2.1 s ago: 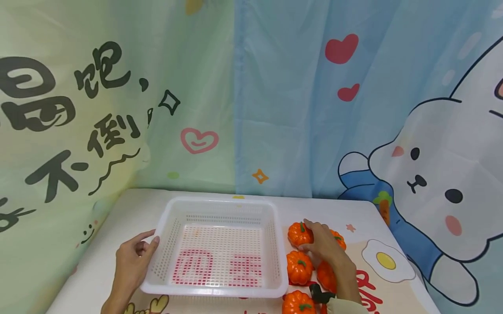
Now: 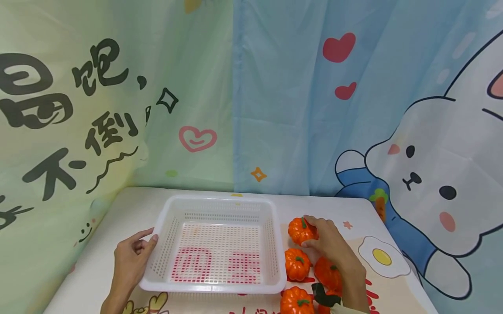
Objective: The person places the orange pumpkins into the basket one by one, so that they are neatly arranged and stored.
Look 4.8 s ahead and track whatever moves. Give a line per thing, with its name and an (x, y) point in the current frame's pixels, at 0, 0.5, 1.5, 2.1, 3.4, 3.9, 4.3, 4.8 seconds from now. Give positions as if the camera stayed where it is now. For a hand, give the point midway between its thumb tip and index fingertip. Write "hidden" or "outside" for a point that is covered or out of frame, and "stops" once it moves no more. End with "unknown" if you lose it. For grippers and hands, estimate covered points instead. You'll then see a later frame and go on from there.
small orange pumpkin: (302, 231) (302, 230) (296, 230) (286, 232) (259, 239) (250, 243) (242, 246) (234, 250)
right hand: (306, 228) (307, 227) (300, 228) (291, 228) (265, 236) (257, 240) (247, 244) (239, 247)

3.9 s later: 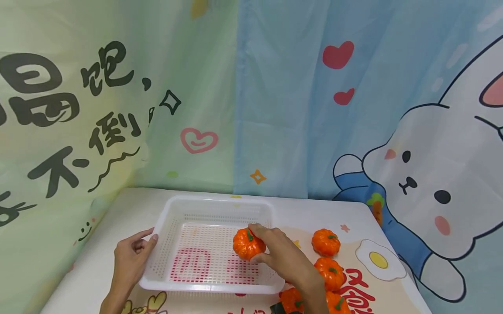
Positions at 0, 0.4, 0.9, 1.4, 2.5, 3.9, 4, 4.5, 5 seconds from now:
small orange pumpkin: (249, 243) (241, 247) (234, 250) (224, 254) (207, 259) (195, 264) (195, 264) (189, 265) (182, 267)
right hand: (256, 240) (246, 244) (239, 248) (230, 252) (215, 257) (203, 262) (203, 262) (199, 263) (192, 266)

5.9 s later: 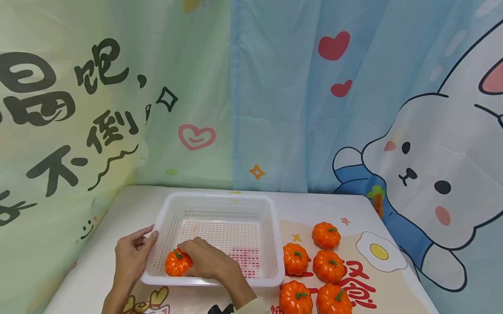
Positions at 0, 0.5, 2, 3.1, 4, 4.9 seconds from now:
right hand: (190, 264) (190, 261) (191, 260) (216, 239) (260, 223) (294, 217)

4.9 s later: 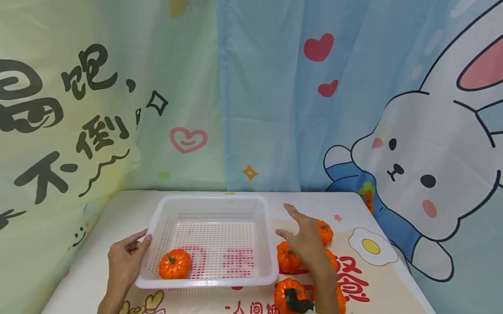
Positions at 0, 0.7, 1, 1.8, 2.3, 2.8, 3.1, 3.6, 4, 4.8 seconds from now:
right hand: (286, 216) (303, 217) (311, 219) (320, 225) (325, 226) (327, 229) (326, 229) (326, 228) (325, 228) (325, 223)

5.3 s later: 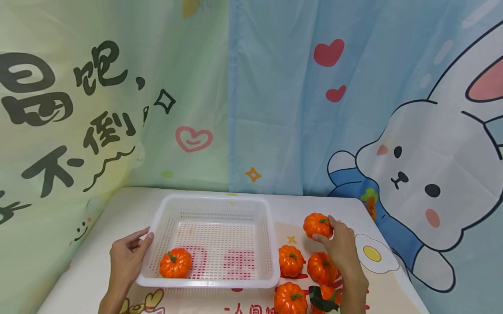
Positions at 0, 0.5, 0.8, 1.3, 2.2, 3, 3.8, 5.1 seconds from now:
small orange pumpkin: (318, 227) (313, 225) (311, 223) (305, 221) (292, 217) (275, 216) (257, 218) (229, 218)
right hand: (325, 224) (321, 221) (318, 220) (313, 218) (300, 214) (284, 214) (265, 215) (237, 214)

